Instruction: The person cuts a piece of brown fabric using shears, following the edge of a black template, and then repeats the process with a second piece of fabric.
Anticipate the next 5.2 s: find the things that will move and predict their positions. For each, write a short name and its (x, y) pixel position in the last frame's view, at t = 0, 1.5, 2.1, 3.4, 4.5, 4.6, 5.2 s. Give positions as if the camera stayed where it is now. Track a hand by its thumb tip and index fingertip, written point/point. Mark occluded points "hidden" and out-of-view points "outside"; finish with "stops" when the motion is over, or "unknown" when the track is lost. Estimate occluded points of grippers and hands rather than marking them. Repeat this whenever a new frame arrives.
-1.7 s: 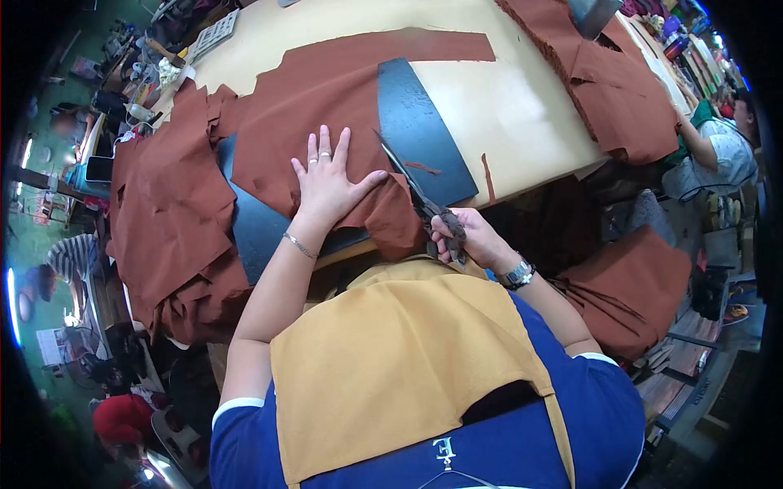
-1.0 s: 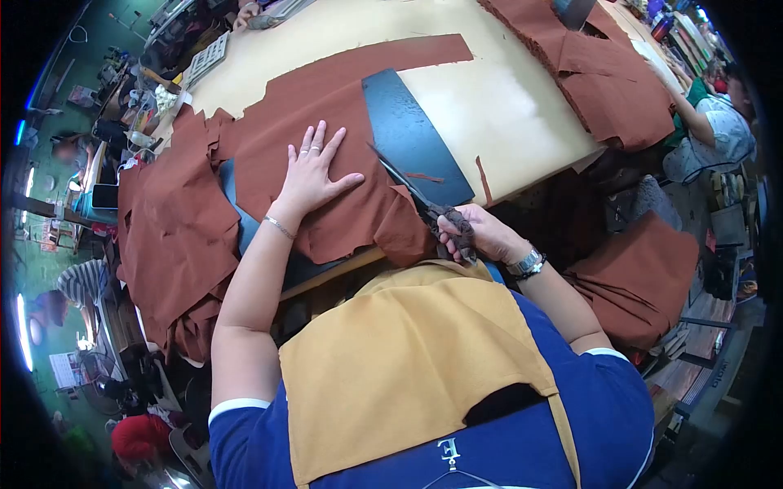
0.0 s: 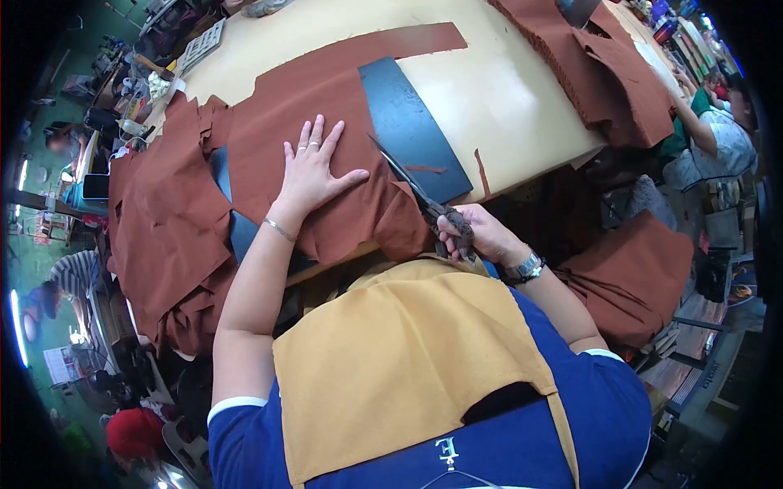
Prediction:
metal shears with wrapped handles: (431, 204) (441, 207) (446, 207) (441, 197) (483, 93) stops
brown fabric piece with narrow extension: (313, 147) hidden hidden (318, 173) (301, 176) stops
right hand: (440, 220)/(444, 235) (446, 220)/(446, 234) (453, 220)/(454, 237) (448, 212)/(449, 226) outside outside outside/(414, 463)

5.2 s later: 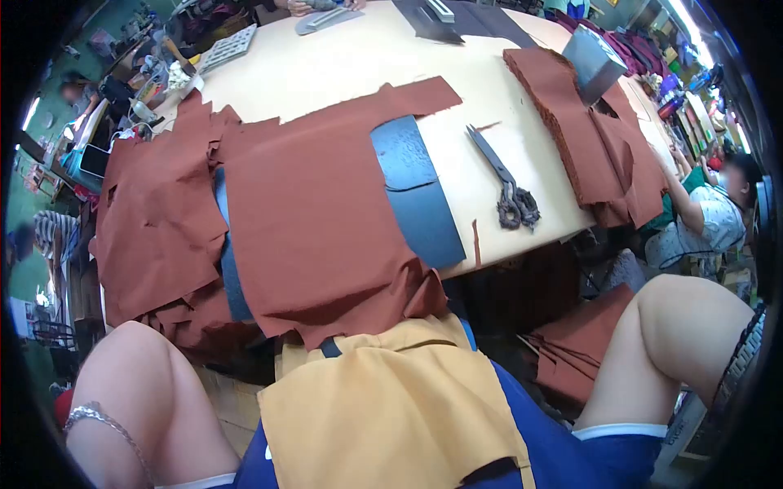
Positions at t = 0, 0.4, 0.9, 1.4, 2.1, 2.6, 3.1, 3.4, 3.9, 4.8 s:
metal shears with wrapped handles: (507, 182) (507, 182) (510, 189) (453, 277) (438, 276) (437, 276) (437, 273) (437, 274) (438, 278) (443, 273)
left hand: outside/(460, 442) (304, 361)/(274, 166) (371, 254)/(355, 201) (366, 260)/(379, 236) (279, 424)/(324, 392) (315, 430)/(374, 403) (314, 434)/(374, 407) (312, 440)/(368, 419) (318, 438)/(375, 416) (215, 360)/(162, 246)
right hand: outside (727, 293)/(706, 207) (515, 215)/(523, 216) (468, 299)/(463, 309) (439, 295)/(443, 303) (435, 297)/(443, 305) (436, 297)/(444, 305) (435, 300)/(442, 307) (435, 299)/(445, 306) (451, 291)/(449, 301)

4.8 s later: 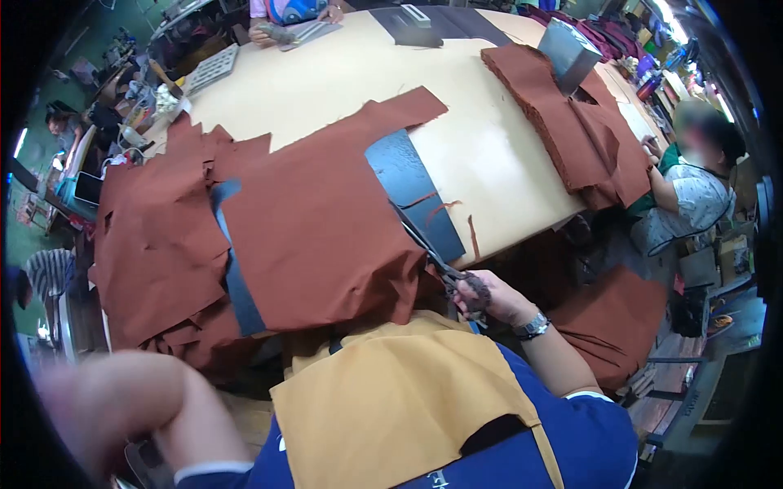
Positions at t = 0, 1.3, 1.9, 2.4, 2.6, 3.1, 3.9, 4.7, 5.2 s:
metal shears with wrapped handles: (445, 269) (431, 261) stops
brown fabric piece with narrow extension: (321, 232) (318, 226) (320, 233) (327, 237) (330, 239) (339, 241) hidden (352, 261) (355, 254)
left hand: (257, 352)/(221, 228) (378, 268)/(350, 209) (380, 282)/(353, 223) unknown
right hand: (456, 284)/(455, 294) (437, 277)/(439, 285) (439, 285)/(446, 293) (434, 275)/(430, 289) (434, 281)/(434, 293) (434, 285)/(437, 296) (433, 281)/(436, 292) (435, 286)/(436, 294) (433, 279)/(438, 291)

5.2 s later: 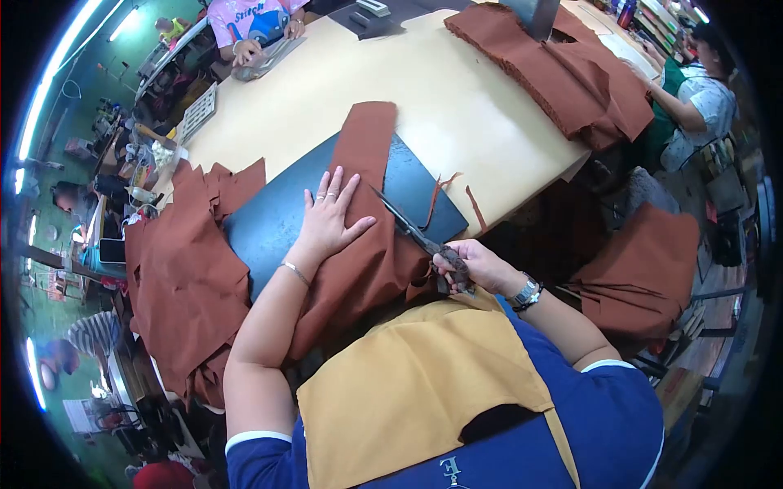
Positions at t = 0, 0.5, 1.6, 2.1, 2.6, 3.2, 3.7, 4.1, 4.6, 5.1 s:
metal shears with wrapped handles: (428, 244) (425, 239) (427, 238) (427, 237) (427, 236) (427, 238) (422, 230) (422, 225) (419, 222) (417, 220)
brown fabric piece with narrow extension: (362, 251) (373, 251) (383, 249) (390, 253) hidden hidden (391, 248) stops
left hand: (371, 221)/(354, 177) (384, 224)/(351, 187) (389, 223)/(360, 189) (394, 230)/(366, 196) unknown
right hand: (434, 259)/(443, 270) (433, 256)/(439, 268) (435, 256)/(437, 265) (434, 254)/(435, 262) (435, 250)/(436, 261) (431, 254)/(430, 261) (427, 239)/(430, 254) (422, 228)/(429, 248) stops

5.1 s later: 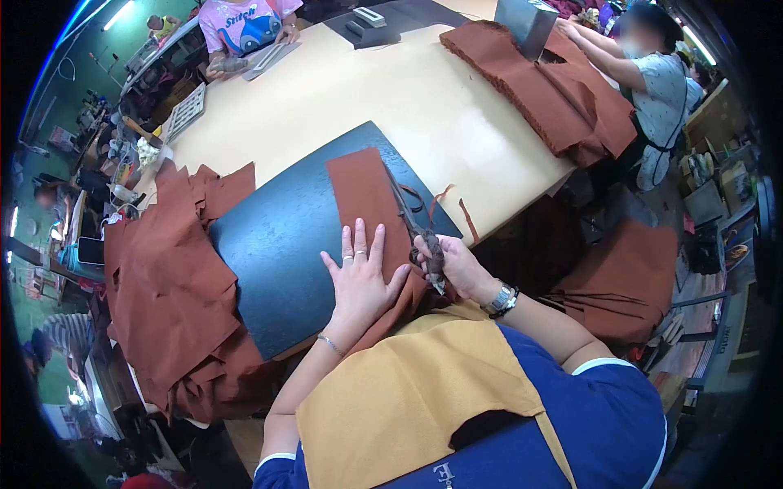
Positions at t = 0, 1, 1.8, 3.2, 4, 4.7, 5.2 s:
metal shears with wrapped handles: (416, 230) (418, 232) (445, 237) (385, 214) (428, 231) (409, 235) (408, 233)
brown fabric piece with narrow extension: (384, 260) hidden (338, 248) (216, 272) (226, 274) stops
right hand: (418, 236)/(423, 254) (425, 240)/(425, 258) (449, 262)/(448, 266) (388, 227)/(403, 237) (439, 241)/(440, 262) (421, 241)/(421, 270) (412, 246)/(418, 267)

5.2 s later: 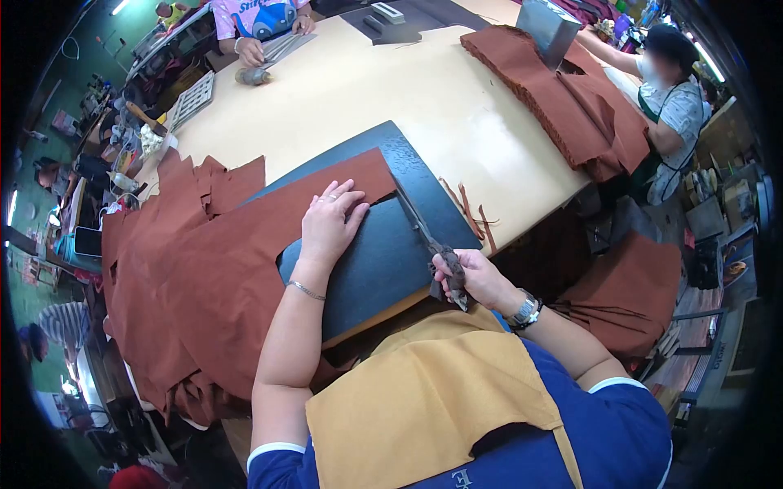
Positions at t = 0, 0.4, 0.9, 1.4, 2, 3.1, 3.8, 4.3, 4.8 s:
metal shears with wrapped handles: (432, 243) (432, 236) (430, 229) (426, 221) (417, 207) (431, 211) (429, 207) (433, 185) (436, 233)
left hand: (366, 205)/(359, 194) (370, 209)/(360, 195) (373, 214)/(363, 196) (376, 216)/(366, 198) (376, 217)/(365, 199) (378, 218)/(369, 197) (379, 218)/(368, 195) (376, 214)/(365, 190) (361, 199)/(359, 195)
right hand: (436, 257)/(439, 278) (432, 247)/(437, 268) (429, 241)/(436, 264) (423, 229)/(430, 253) (423, 215)/(429, 240) (437, 206)/(438, 230) (429, 215)/(440, 238) (426, 196)/(455, 208) (450, 234)/(448, 266)

